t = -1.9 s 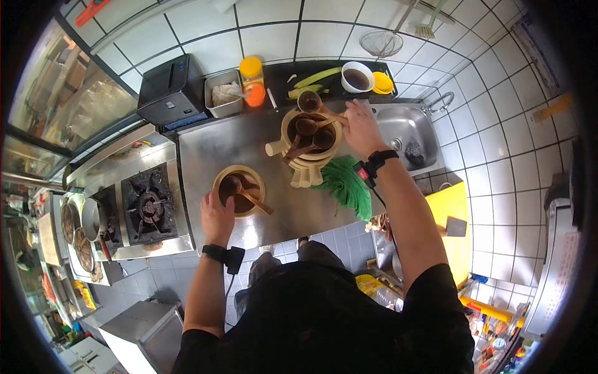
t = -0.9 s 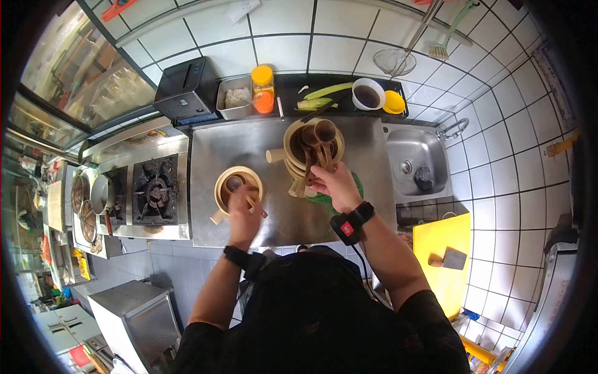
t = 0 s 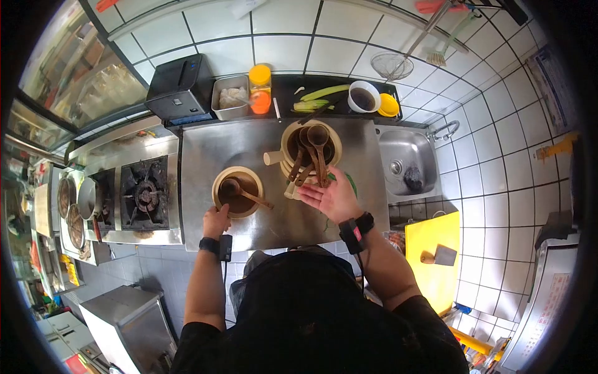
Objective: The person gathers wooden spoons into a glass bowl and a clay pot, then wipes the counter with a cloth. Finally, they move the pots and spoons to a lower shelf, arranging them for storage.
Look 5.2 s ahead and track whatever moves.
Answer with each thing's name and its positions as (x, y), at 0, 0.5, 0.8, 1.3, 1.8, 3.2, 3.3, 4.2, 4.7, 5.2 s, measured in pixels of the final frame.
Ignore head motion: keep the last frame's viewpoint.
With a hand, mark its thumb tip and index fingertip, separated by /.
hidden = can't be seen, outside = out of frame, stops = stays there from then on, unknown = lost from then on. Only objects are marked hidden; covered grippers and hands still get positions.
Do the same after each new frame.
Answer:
beige clay pot: (237, 192) (230, 203) (232, 191) (310, 147) (318, 141) (311, 144) (308, 149) (290, 164) (285, 167) (287, 169)
bunch of wooden spoons: (313, 151) (312, 149) (315, 145) (381, 153) (393, 156) (348, 175) (345, 178) (330, 189) (327, 193) (327, 198)
stack of clay pots: (310, 151) (310, 151) (310, 151) (310, 151) (310, 151) (310, 151) (310, 151) (299, 190) (289, 193) (287, 195)
left hand: (228, 206)/(225, 212) (218, 220)/(219, 221) (213, 209)/(214, 210) (283, 155)/(281, 162) (295, 149)/(288, 159) (298, 161)/(292, 178) (293, 165)/(287, 182) (291, 186)/(290, 190) (256, 193)/(272, 198) (264, 195)/(289, 196)
right hand: (331, 165)/(311, 176) (315, 157)/(297, 166) (311, 166)/(308, 173) (373, 195)/(366, 197) (378, 189)/(370, 192) (326, 196)/(322, 188) (318, 202)/(315, 197) (303, 216)/(300, 210) (289, 231)/(291, 220) (285, 233)/(289, 225)

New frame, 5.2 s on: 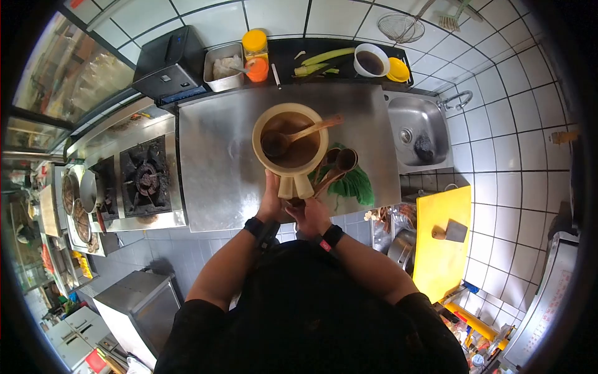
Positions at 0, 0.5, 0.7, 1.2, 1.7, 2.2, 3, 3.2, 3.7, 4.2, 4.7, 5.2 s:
beige clay pot: (290, 139) (293, 138) (293, 138) (290, 138) (290, 139) (290, 139) (290, 139) (289, 137) (284, 143) (245, 164) (217, 166) (190, 184)
bunch of wooden spoons: (335, 169) (337, 170) (358, 168) (360, 142) (295, 144) (291, 148) (291, 148) (290, 147) (285, 152) (240, 174) (210, 178) (189, 194)
stack of clay pots: (291, 168) (292, 169) (291, 173) (290, 169) (288, 166) (288, 166) (288, 166) (289, 160) (294, 157) (260, 183) (236, 183) (206, 193)
left hand: (266, 168)/(294, 169) (260, 166)/(263, 158) (271, 144)/(257, 134) (265, 147)/(270, 142) (259, 138)/(273, 132) (257, 149)/(252, 139) (243, 142)/(257, 134) (243, 140)/(264, 139) (248, 144)/(269, 147) (215, 169)/(230, 168) (189, 180)/(203, 174) (176, 197)/(172, 181)
right hand: (290, 208)/(295, 200) (301, 211)/(305, 200) (329, 194)/(327, 192) (334, 169)/(329, 168) (308, 176)/(305, 183) (337, 138)/(345, 122) (351, 138)/(344, 135) (334, 130)/(312, 136) (326, 133)/(301, 129) (279, 176)/(285, 157) (252, 176)/(254, 155) (219, 182)/(216, 169)

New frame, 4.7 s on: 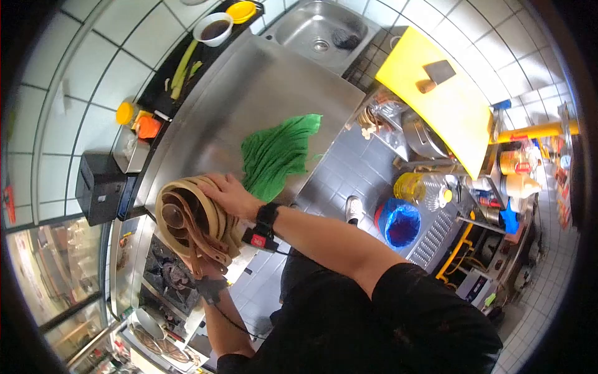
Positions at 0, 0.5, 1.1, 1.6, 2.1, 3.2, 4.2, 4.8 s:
beige clay pot: (187, 218) (185, 250) (180, 224) (180, 224) (180, 224) (305, 211) (356, 183) (342, 178)
bunch of wooden spoons: (190, 232) (189, 258) (181, 233) (181, 233) (181, 233) (310, 223) (360, 187) (344, 180)
stack of clay pots: (212, 216) (201, 245) (196, 237) (196, 237) (196, 237) (308, 206) (354, 180) (342, 176)
green cloth: (277, 153) (277, 153) (283, 168) (220, 286) (204, 268) (204, 268) (204, 268) hidden
left hand: (185, 248)/(192, 233) (183, 269)/(173, 260) (195, 263)/(204, 251) (200, 292)/(193, 286) (148, 255)/(165, 244) (248, 212)/(265, 202) (340, 181)/(343, 180) (326, 183)/(331, 182)
right hand: (209, 200)/(195, 184) (201, 228)/(193, 221) (278, 194)/(273, 180) (234, 277)/(226, 275) (260, 212)/(254, 215) (344, 171)/(321, 168) (369, 165)/(359, 167) (351, 162)/(343, 166)

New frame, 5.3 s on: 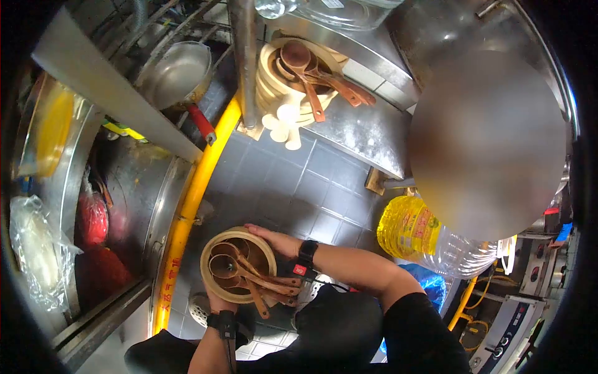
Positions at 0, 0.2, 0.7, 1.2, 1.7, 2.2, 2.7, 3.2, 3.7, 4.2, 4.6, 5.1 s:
stack of clay pots with spoons: (295, 84) (295, 84) (295, 84) (294, 84) (300, 87) (307, 89) (297, 83) (295, 83) (295, 97) (297, 86) (327, 100) (392, 124)
left hand: (207, 268)/(221, 260) (210, 266)/(224, 259) (196, 263)/(213, 253) (135, 303)/(145, 277) (142, 329)/(147, 292) unknown
right hand: (252, 226)/(237, 234) (254, 225)/(241, 230) (273, 200)/(263, 202) (281, 132)/(279, 134) (284, 131)/(283, 134) (287, 133)/(282, 134) (268, 125)/(266, 126) (270, 119)/(265, 116) (276, 124)/(267, 123) (272, 123)/(270, 128) (301, 139)/(301, 143) (371, 148)/(369, 145)

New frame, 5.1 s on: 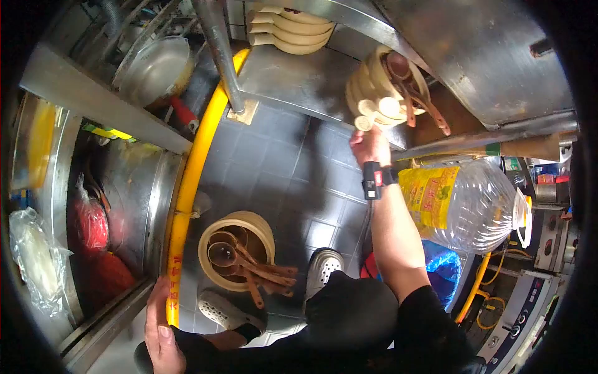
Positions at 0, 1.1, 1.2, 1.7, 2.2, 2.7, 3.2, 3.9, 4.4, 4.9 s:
stack of clay pots with spoons: (385, 90) (409, 96) (408, 95) (408, 109) stops
stack of clay pots with spoons: (293, 28) (293, 28) (293, 28) (293, 28) (291, 24) (329, 49) (354, 70) stops
left hand: (165, 329)/(167, 287) (166, 281)/(166, 276) (168, 282)/(168, 278) (173, 303)/(176, 299) (182, 334)/(177, 332) (179, 315)/(177, 301) (182, 312)/(171, 284) (226, 271)/(216, 251) (238, 279)/(231, 264) (236, 277)/(230, 262)
right hand: (366, 118)/(364, 116) (394, 122)/(390, 119) (395, 125)/(390, 120) (285, 70)/(274, 75) (270, 34)/(265, 29) (329, 82)/(323, 79) (355, 106)/(346, 100) (280, 255)/(277, 256) (275, 260)/(263, 260) (276, 260)/(263, 258)

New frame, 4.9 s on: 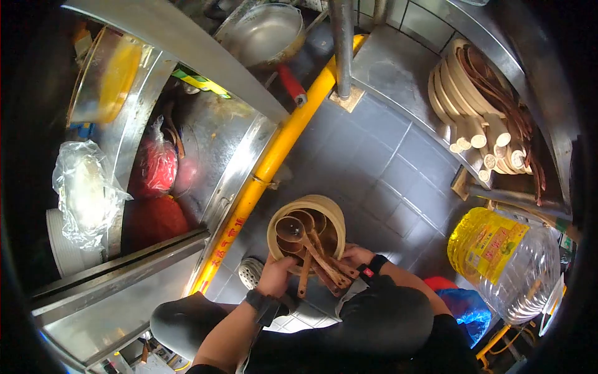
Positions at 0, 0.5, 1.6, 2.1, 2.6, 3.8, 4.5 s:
beige clay pot: (305, 237) (305, 238) (306, 237) (336, 220) (393, 102) (406, 31) (405, 33)
bunch of wooden spoons: (307, 245) (308, 244) (306, 244) (336, 230) (393, 116) (410, 35) (415, 35)
stack of clay pots: (309, 225) (310, 226) (312, 226) (336, 214) (388, 126) (400, 58) (398, 59)
left hand: (294, 260)/(293, 244) (289, 258)/(289, 241) (288, 255)/(291, 239) (311, 251)/(306, 221) (215, 348)/(184, 279) (206, 341)/(188, 274) (230, 344)/(205, 275)
right hand: (336, 255)/(324, 249) (334, 257)/(325, 249) (324, 253)/(324, 256) (347, 245)/(345, 245) (391, 158)/(383, 152) (391, 76)/(380, 71) (402, 79)/(381, 72)

